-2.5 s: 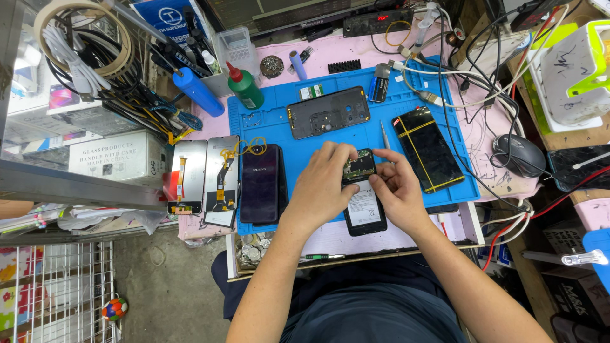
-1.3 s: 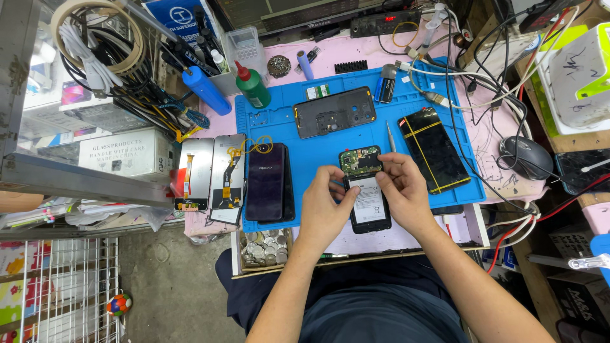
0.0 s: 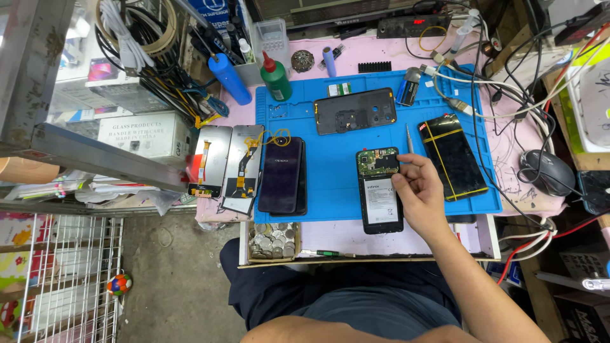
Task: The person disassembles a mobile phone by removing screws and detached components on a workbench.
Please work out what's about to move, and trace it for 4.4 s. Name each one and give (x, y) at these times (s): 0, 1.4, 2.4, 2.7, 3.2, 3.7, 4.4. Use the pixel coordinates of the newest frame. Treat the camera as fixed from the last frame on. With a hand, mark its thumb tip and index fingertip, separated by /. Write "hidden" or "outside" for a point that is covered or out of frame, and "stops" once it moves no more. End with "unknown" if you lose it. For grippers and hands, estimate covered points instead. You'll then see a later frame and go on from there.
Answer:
opened phone with exposed circuit board and battery: (380, 191) (385, 195) (366, 190) (372, 191) (376, 190) (377, 193) (368, 186)
left hand: outside (383, 193)/(372, 145) (365, 172)/(350, 139) (370, 173)/(355, 138) (375, 172)/(359, 138) (378, 177)/(360, 139) (368, 171)/(350, 136)
right hand: (394, 176)/(399, 157) (399, 179)/(406, 155) (430, 154)/(430, 144) (431, 160)/(429, 153) (581, 205)/(587, 197) outside outside

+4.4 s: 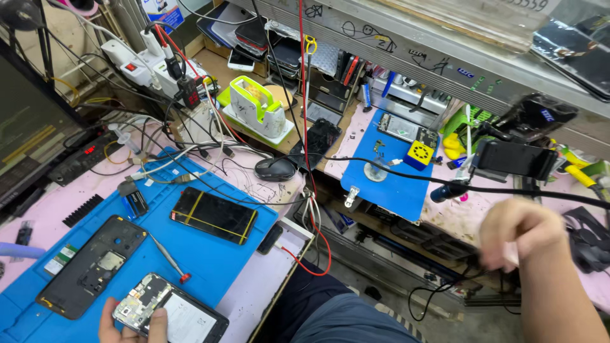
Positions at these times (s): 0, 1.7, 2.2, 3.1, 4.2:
opened phone with exposed circuit board and battery: (173, 314) (171, 307) outside (167, 342) (172, 342)
black tweezers: hidden hidden (213, 305) (176, 297) (178, 297)
left hand: (157, 307)/(107, 304) (159, 297)/(111, 285) outside (159, 333)/(109, 321) (164, 333)/(115, 322)
right hand: (526, 256)/(512, 258) (405, 222)/(400, 215) (227, 311)/(213, 289) (193, 297)/(169, 294) (191, 298)/(173, 290)

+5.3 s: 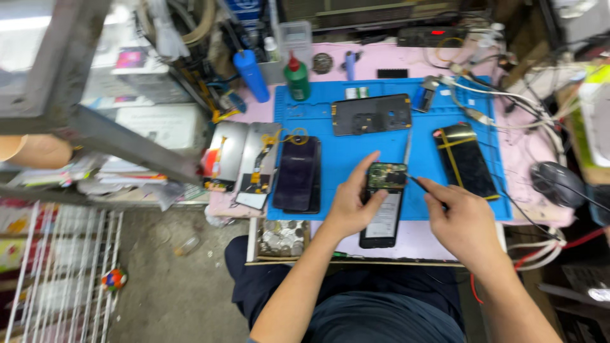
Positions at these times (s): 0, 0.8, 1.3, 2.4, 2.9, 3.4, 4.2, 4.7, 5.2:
black tweezers: (425, 188) (408, 181) (408, 184) (407, 183) (395, 178) (405, 188) (419, 201) (398, 201) (397, 195)
right hand: (427, 195)/(419, 178) (420, 193)/(413, 171) (413, 199)/(397, 178) (398, 197)/(382, 176) (397, 182)/(392, 166) (400, 188)/(391, 170) (415, 209)/(419, 199) (398, 204)/(396, 194) (390, 199)/(392, 190)

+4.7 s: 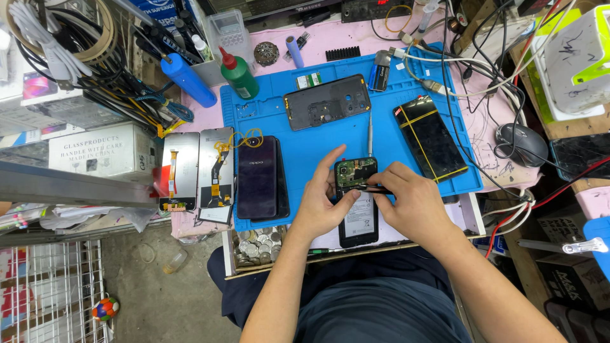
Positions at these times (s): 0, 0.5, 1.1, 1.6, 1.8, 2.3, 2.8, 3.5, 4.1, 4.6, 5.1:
black tweezers: (376, 190) (373, 184) (387, 165) (389, 174) (387, 175) (382, 173) (387, 173) (387, 175) (393, 172) (391, 174) (375, 168)
right hand: (375, 193)/(373, 183) (367, 189)/(368, 179) (389, 173)/(385, 156) (386, 185)/(372, 168) (383, 187)/(368, 168) (380, 192)/(367, 168) (392, 192)/(372, 167) (392, 190)/(372, 169) (396, 184)/(376, 169) (396, 191)/(374, 170) (395, 182)/(380, 167)

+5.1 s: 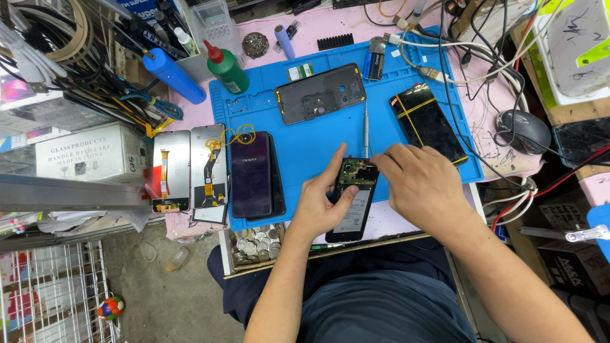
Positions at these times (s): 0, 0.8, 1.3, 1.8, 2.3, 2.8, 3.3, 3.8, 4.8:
opened phone with exposed circuit board and battery: (353, 200) (353, 202) (353, 200) (358, 187) (359, 188) (359, 189) (359, 190) (358, 191) (340, 180)
black tweezers: (372, 162) (374, 161) (374, 159) (364, 138) (363, 138) (366, 138) (364, 140) (364, 138) (386, 130)
left hand: (356, 189)/(344, 144) (357, 192)/(349, 146) (356, 187)/(352, 153) (359, 171)/(344, 141) (359, 176)/(342, 144) (360, 176)/(340, 143) (360, 173)/(333, 162) (355, 176)/(338, 159) (321, 171)/(298, 139)
right hand: (392, 176)/(376, 161) (398, 162)/(381, 158) (399, 162)/(379, 153) (378, 132)/(374, 134) (382, 134)/(371, 137) (383, 135)/(372, 140) (381, 136)/(369, 140) (389, 129)/(376, 129) (373, 173)/(371, 161)

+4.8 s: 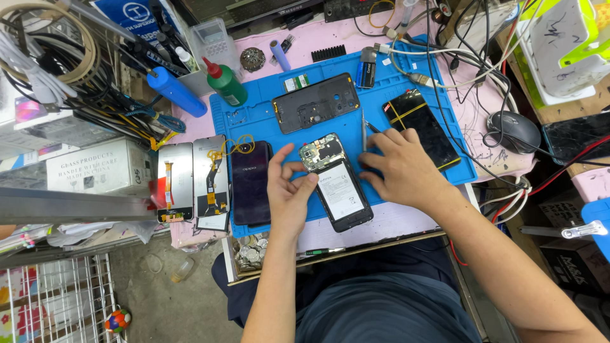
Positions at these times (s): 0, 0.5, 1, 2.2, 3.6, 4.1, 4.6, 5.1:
opened phone with exposed circuit board and battery: (335, 183) (344, 184) (344, 186) (343, 187) (343, 188) (343, 188) (332, 200) (331, 206)
silver screwdriver with red cap: (364, 133) (364, 133) (364, 133) (364, 133) (364, 133) (364, 133) (364, 133) (345, 137)
left hand: (316, 175)/(293, 146) (328, 172)/(311, 143) (329, 175)/(314, 155) (331, 177)/(314, 157) (331, 180)/(314, 157) (329, 182)/(312, 153) (321, 187)/(304, 156) (319, 191)/(305, 158)
right hand: (366, 175)/(363, 163) (382, 163)/(381, 158) (356, 168)/(355, 162) (350, 169)/(353, 168) (361, 181)/(361, 175) (369, 174)/(368, 164) (380, 154)/(380, 150) (353, 133)/(363, 125)

